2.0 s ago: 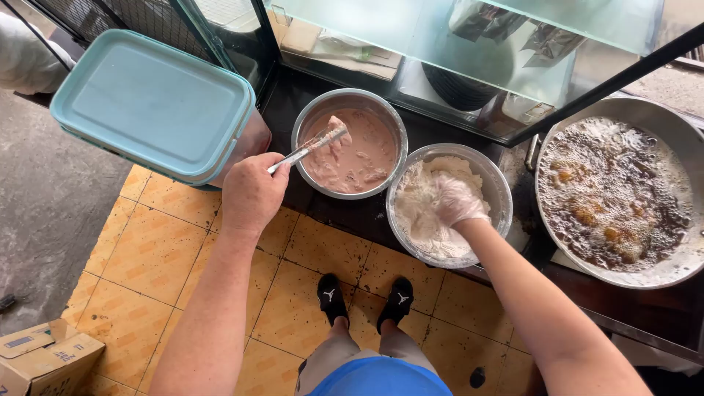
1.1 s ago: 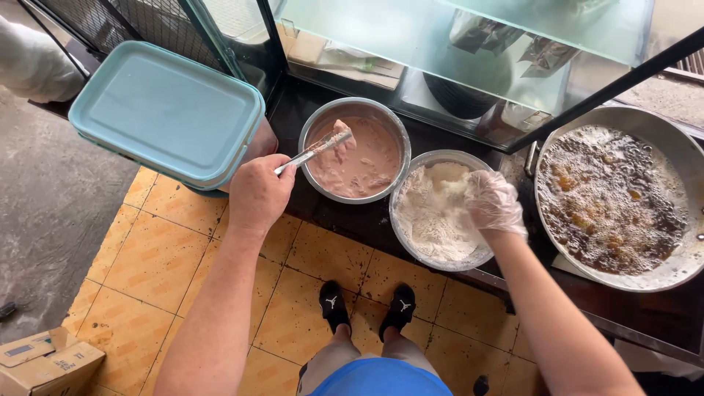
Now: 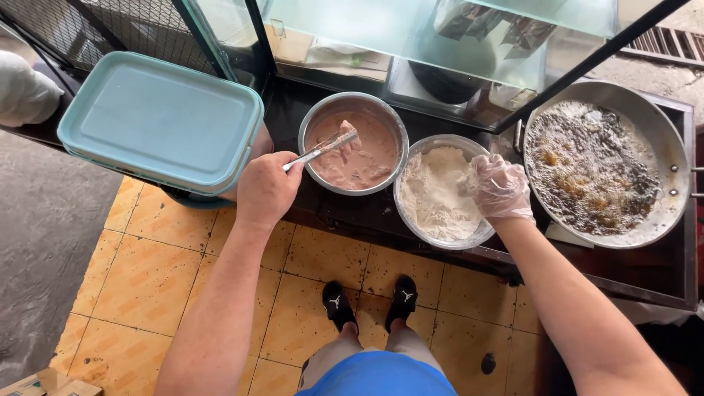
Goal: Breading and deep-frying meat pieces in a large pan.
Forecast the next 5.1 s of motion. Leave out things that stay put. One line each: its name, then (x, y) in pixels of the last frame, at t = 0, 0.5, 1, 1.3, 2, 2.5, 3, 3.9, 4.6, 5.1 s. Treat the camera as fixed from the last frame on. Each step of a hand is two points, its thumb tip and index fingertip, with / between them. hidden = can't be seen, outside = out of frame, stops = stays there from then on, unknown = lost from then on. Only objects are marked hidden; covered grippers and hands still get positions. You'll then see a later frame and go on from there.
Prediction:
metal tongs: (320, 148) (324, 149) (337, 148) (341, 145) (333, 148) (322, 152) (322, 153) (436, 177) (313, 169) (319, 159)
flour-coated meat piece: (468, 183) (464, 181) (490, 184) (557, 198) hidden hidden hidden hidden hidden hidden
battered meat piece: (349, 136) (347, 135) (352, 131) (357, 128) (352, 129) (344, 134) (339, 137) (446, 195) stops
left hand: (300, 162)/(297, 162) (304, 162)/(300, 163) (318, 159)/(312, 158) (325, 159)/(318, 158) (315, 160)/(310, 159) (303, 167)/(300, 171) (304, 168)/(301, 166) (422, 184)/(411, 184) (300, 176)/(301, 180) (306, 164)/(303, 171)
right hand: (478, 169)/(478, 164) (466, 172)/(472, 160) (494, 172)/(512, 162) (578, 189)/(581, 191) (588, 181)/(591, 183) (450, 187)/(449, 183) (449, 194)/(449, 187) (464, 193)/(463, 185) (401, 201)/(400, 178) (402, 201)/(399, 179)

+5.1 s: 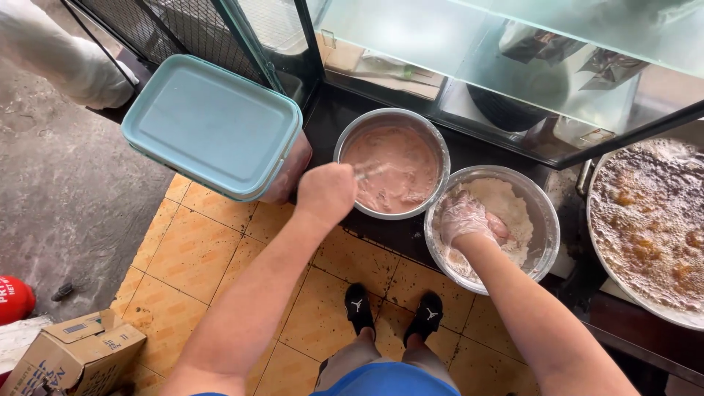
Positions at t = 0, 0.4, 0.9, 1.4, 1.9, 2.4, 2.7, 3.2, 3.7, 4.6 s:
metal tongs: (365, 174) (370, 147) (372, 155) (359, 164) (365, 160) (370, 152) (368, 154) (376, 153) stops
battered meat piece: (496, 227) (496, 227) (496, 224) (486, 220) (477, 217) (469, 214) (470, 205) (495, 202) hidden hidden
battered meat chunk: hidden hidden (392, 135) (380, 151) (379, 153) (380, 156) (381, 155) (395, 143) (399, 137) (400, 134)
left hand: (350, 178)/(347, 184) (360, 151)/(352, 157) (358, 167)/(352, 171) (347, 167)/(342, 167) (353, 162)/(344, 165) (359, 153)/(350, 156) (355, 157)/(346, 159) (361, 168)/(350, 171) (352, 177)/(345, 177) (354, 173)/(347, 170)
right hand: (446, 225)/(446, 200) (443, 218)/(448, 197) (454, 240)/(453, 218) (505, 206)/(504, 198) (499, 235)/(498, 228) (462, 206)/(462, 215) (472, 195)/(468, 201) (497, 200)/(504, 189) (441, 227)/(436, 200) (476, 239)/(474, 202)

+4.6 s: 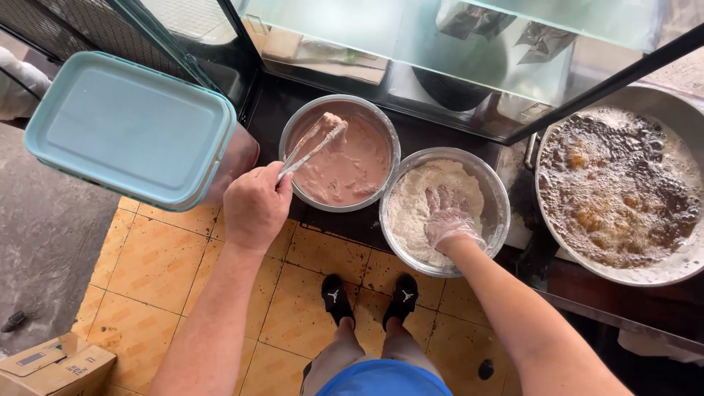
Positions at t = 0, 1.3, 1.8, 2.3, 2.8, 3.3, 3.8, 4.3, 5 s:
metal tongs: (308, 147) (301, 153) (296, 157) (291, 151) (294, 150) (291, 154) (305, 149) (314, 153) (299, 160)
battered meat piece: hidden hidden (436, 188) (447, 191) (453, 193) (457, 199) (507, 207) (565, 162) hidden
battered meat chunk: (334, 126) (328, 126) (328, 128) (331, 123) (337, 125) (330, 125) (331, 118) (329, 126) (315, 128)
left hand: (290, 173)/(282, 171) (283, 178)/(276, 182) (277, 184)/(270, 184) (271, 178)/(263, 178) (271, 174)/(265, 170) (269, 175)/(264, 174) (284, 175)/(278, 170) (296, 181)/(288, 176) (278, 190)/(271, 187)
right hand: (434, 226)/(429, 189) (447, 240)/(431, 188) (445, 198)/(447, 195) (447, 196)/(459, 196) (457, 197)/(464, 189) (442, 198)/(468, 204) (527, 184)/(535, 199) (580, 128)/(594, 154) (675, 113)/(671, 115)

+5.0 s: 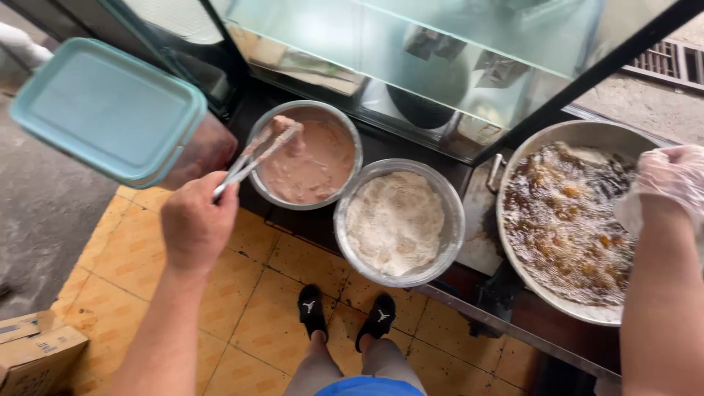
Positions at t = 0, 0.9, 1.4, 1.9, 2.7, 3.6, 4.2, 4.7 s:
metal tongs: (255, 156) (255, 164) (248, 169) (399, 216) (279, 180) (296, 161) (258, 155) (249, 149)
battered meat chunk: (287, 132) (300, 143) (304, 141) (411, 220) (407, 215) (407, 215) (414, 206) hidden
left hand: (231, 181)/(225, 177) (235, 187)/(227, 186) (214, 195)/(207, 186) (389, 217)/(379, 219) (262, 179)/(262, 179) (278, 177)/(279, 176) (233, 165)/(226, 170) (220, 168)/(214, 172)
right hand: (644, 158)/(641, 159) (408, 221)/(413, 217) (424, 222)/(426, 215) (442, 229)/(440, 221) (361, 242)/(357, 210) (359, 241)/(359, 211) (398, 220)/(396, 212) (426, 200)/(425, 197)

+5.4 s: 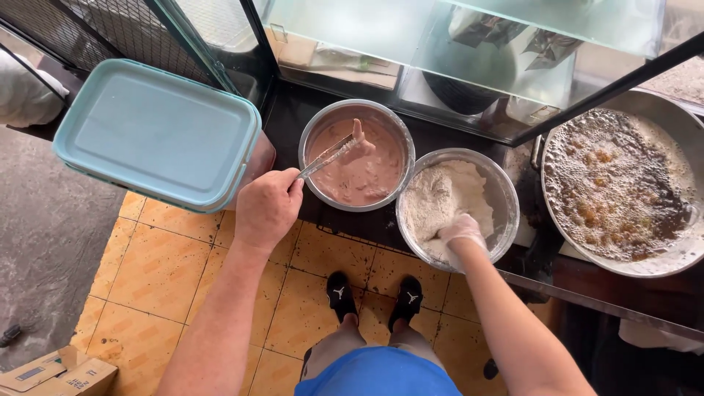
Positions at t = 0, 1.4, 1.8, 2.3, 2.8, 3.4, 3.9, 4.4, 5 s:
battered meat chunk: hidden (465, 199) (460, 186) (438, 204) hidden hidden hidden hidden hidden
right hand: (467, 243)/(467, 238) (482, 197)/(471, 167) (456, 179)/(459, 180) (431, 197)/(429, 204) (456, 191)/(468, 191) (430, 229)/(417, 205) (427, 215)/(439, 183) (460, 224)/(462, 209) (451, 193)/(456, 177)

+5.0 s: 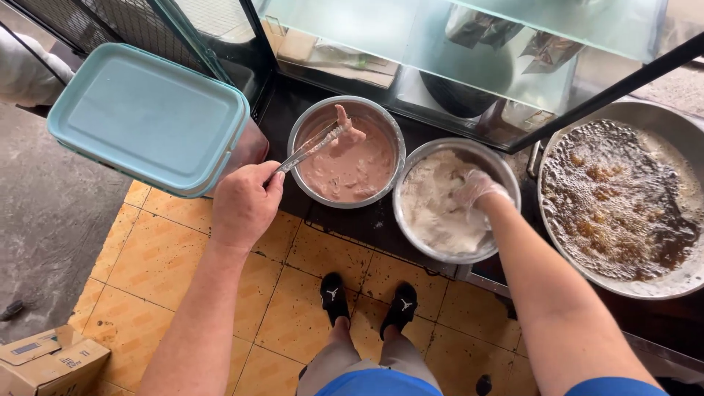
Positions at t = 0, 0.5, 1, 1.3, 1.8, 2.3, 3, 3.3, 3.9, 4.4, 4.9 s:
metal tongs: (308, 148) (307, 144) (310, 145) (309, 142) (312, 146) (312, 146) (303, 142) (304, 142) (312, 141) (324, 141) (302, 143)
battered meat chunk: hidden hidden hidden hidden hidden hidden (470, 196) (481, 197) (468, 198) (500, 194) (641, 253)
battered chicken wing: (347, 128) (350, 124) (350, 125) (348, 122) (348, 126) (348, 124) (344, 121) (348, 122) (355, 125) (366, 123) (346, 120)
left hand: (281, 171)/(277, 176) (279, 167)/(275, 170) (280, 169)/(277, 170) (279, 167)/(275, 170) (282, 170)/(279, 171) (280, 172)/(274, 177) (270, 165)/(264, 169) (273, 165)/(268, 167) (277, 164)/(276, 160) (289, 166)/(287, 156) (277, 175)/(274, 169)
right hand: (450, 195)/(457, 180) (451, 174)/(464, 162) (460, 238)/(466, 229) (463, 188)/(476, 181) (451, 170)/(443, 182) (434, 204)/(435, 173) (468, 193)/(476, 181) (484, 194)/(488, 179) (483, 194)/(482, 171) (512, 195)/(519, 175) (677, 226)/(666, 230)

